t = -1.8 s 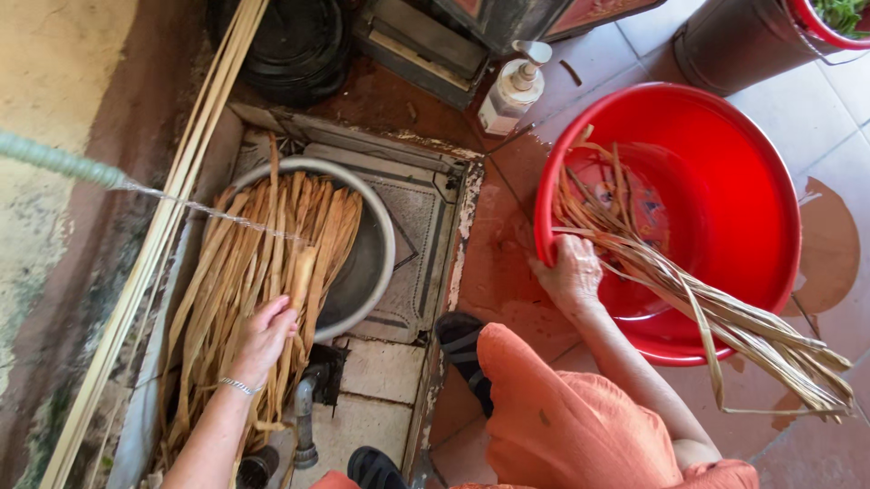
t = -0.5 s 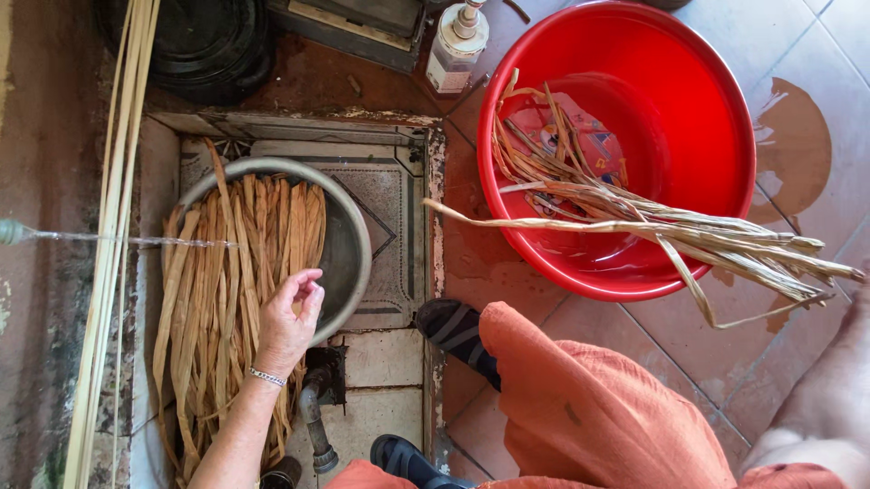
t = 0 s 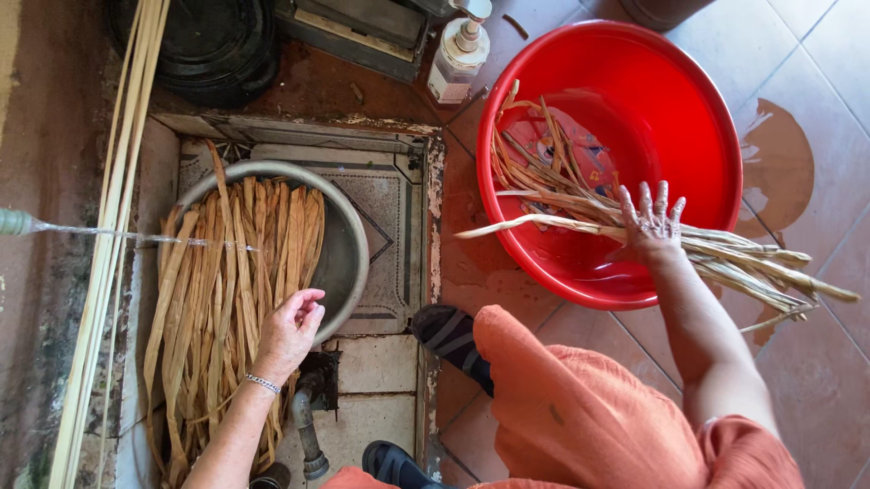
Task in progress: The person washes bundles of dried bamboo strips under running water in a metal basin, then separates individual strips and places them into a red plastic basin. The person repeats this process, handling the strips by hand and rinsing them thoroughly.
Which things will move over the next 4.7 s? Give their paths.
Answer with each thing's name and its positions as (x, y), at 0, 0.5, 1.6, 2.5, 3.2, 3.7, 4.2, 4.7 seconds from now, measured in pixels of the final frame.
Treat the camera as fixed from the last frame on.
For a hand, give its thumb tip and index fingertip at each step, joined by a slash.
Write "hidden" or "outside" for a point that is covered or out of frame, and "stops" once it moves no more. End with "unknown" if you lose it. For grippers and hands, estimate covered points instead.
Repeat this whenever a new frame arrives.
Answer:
red plastic basin: (609, 164) (609, 164) (630, 143) (663, 120) (473, 27) (446, 13) (451, 78) (425, 169)
loose bundle of dried strips: (655, 236) (697, 158) (77, 398) (122, 360) (126, 369) (122, 363) (40, 445) (490, 179)
left hand: (324, 309)/(323, 293) (359, 308)/(360, 294) (107, 337)/(123, 338) (162, 313)/(163, 317) (171, 316)/(172, 318) (176, 306)/(171, 304) (101, 339)/(141, 326) (522, 163)/(518, 143)
right hand: (608, 259)/(625, 188) (719, 171)/(717, 168) (687, 183)/(699, 172) (797, 203)/(806, 164) (682, 135)/(690, 121) (664, 116)/(676, 86) (601, 131)/(626, 69) (581, 197)/(593, 141)

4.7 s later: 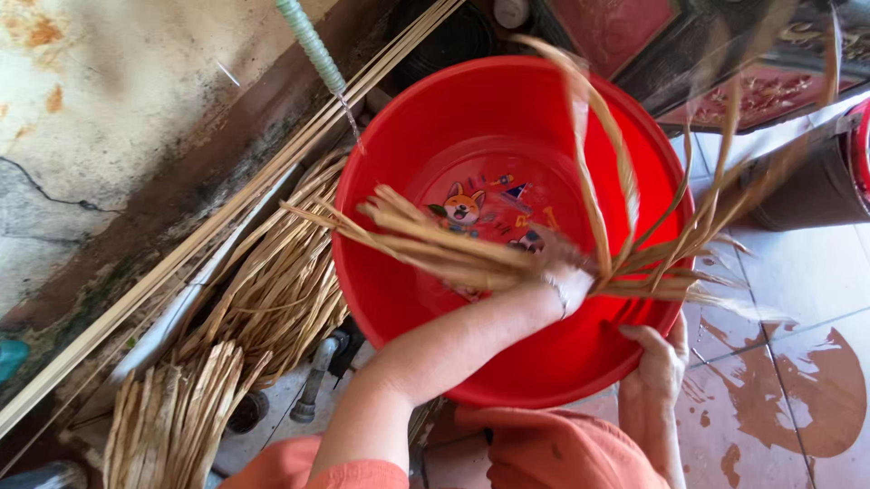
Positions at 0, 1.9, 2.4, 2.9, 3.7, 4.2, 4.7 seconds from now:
red plastic basin: (511, 231) (678, 277) stops
loose bundle of dried strips: (557, 269) (661, 301) stops
small bunch of dried strips: hidden hidden hidden hidden (398, 281) (423, 290) (439, 270)
left hand: (591, 272)/(594, 255) outside unknown

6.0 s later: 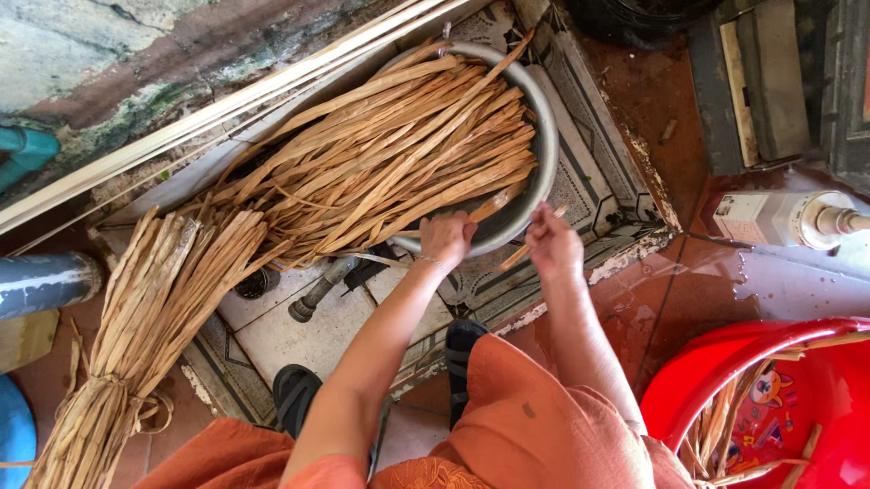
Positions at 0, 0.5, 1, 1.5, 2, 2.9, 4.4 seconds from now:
small bunch of dried strips: (476, 217) (466, 234) (517, 229) (543, 223) (540, 219) (464, 252) (568, 210)
left hand: (473, 226)/(465, 224) (464, 243)/(463, 231) (536, 232)/(524, 236) (492, 270)/(483, 265) (394, 293)/(388, 294) (436, 261)/(442, 259) (530, 260)/(519, 255)
right hand: (552, 208)/(541, 205) (493, 195)/(478, 194) (586, 169)/(575, 168) (671, 124)/(659, 125) (692, 125)/(676, 121) (514, 183)/(497, 180) (733, 117)/(727, 118)

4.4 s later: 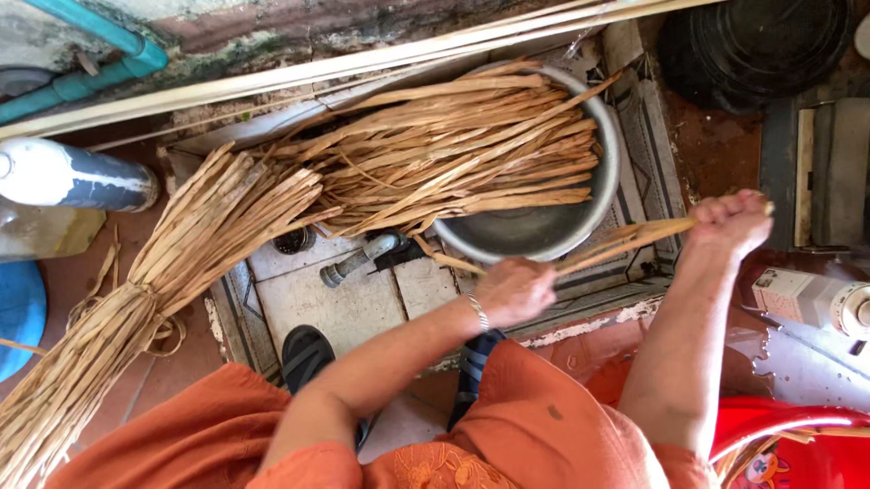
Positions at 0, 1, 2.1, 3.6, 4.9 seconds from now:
small bunch of dried strips: (591, 254) (487, 259) (556, 243) (602, 235) (710, 179)
left hand: (544, 292)/(533, 284) (379, 285)/(386, 265) (541, 211)/(540, 183) (449, 292)/(446, 288) (563, 276)/(565, 181)
right hand: (771, 207)/(765, 207) (573, 211)/(569, 207) (567, 191)/(567, 196) (815, 196)/(781, 178) outside/(858, 100)

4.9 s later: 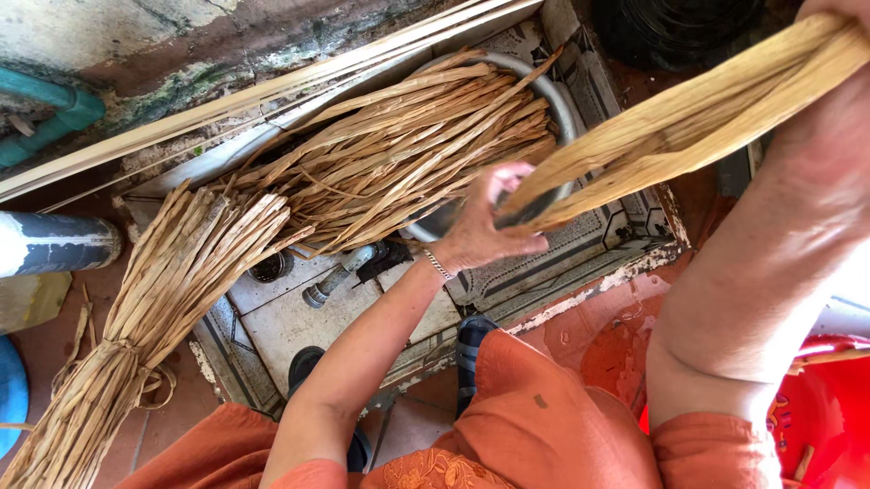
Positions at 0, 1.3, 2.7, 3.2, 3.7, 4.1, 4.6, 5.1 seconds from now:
loose bundle of dried strips: (723, 414) (723, 414) (723, 414) (723, 414) (723, 414) (723, 414) (691, 437) outside
small bunch of dried strips: (666, 136) (473, 231) hidden hidden outside outside outside hidden
left hand: (547, 254)/(533, 162) (444, 253)/(451, 241) (425, 232)/(425, 213) (416, 229)/(421, 204) (404, 226)/(408, 200) (374, 223)/(377, 196) (359, 231)/(363, 202) (358, 230)/(362, 206)
right hand: (847, 9)/(788, 38) (491, 235)/(485, 234) unknown

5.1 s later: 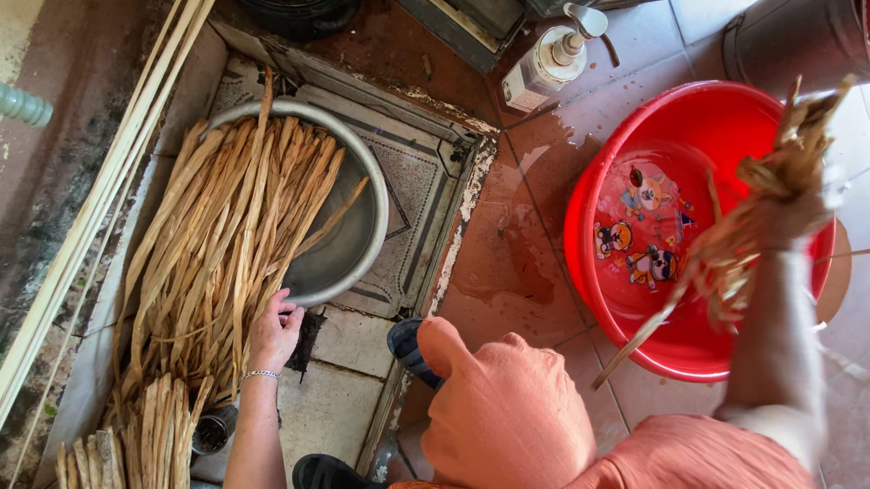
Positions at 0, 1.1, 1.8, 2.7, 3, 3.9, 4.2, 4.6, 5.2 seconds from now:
loose bundle of dried strips: (768, 197) (629, 185) (637, 185) stops
long thin dried strip: hidden hidden hidden (357, 262) (358, 263) (432, 182) (430, 185) (388, 268) (404, 303)
flat dried strip: hidden hidden hidden hidden hidden (324, 252) (324, 252) (324, 252) (329, 299)
left hand: (301, 310)/(286, 289) (321, 311)/(304, 290) (362, 299)/(350, 285) (393, 222)/(404, 223) (384, 202)/(393, 204) (405, 284)/(402, 282) (384, 334)/(377, 337) (341, 395)/(338, 395) (364, 351)/(361, 341)
right hand: (808, 172)/(805, 157) (584, 197)/(671, 114) (392, 203)/(373, 185) (383, 192)/(371, 202) (372, 179)/(364, 194) (482, 3)/outside outside (430, 130)/(420, 130) (386, 186)/(380, 179)

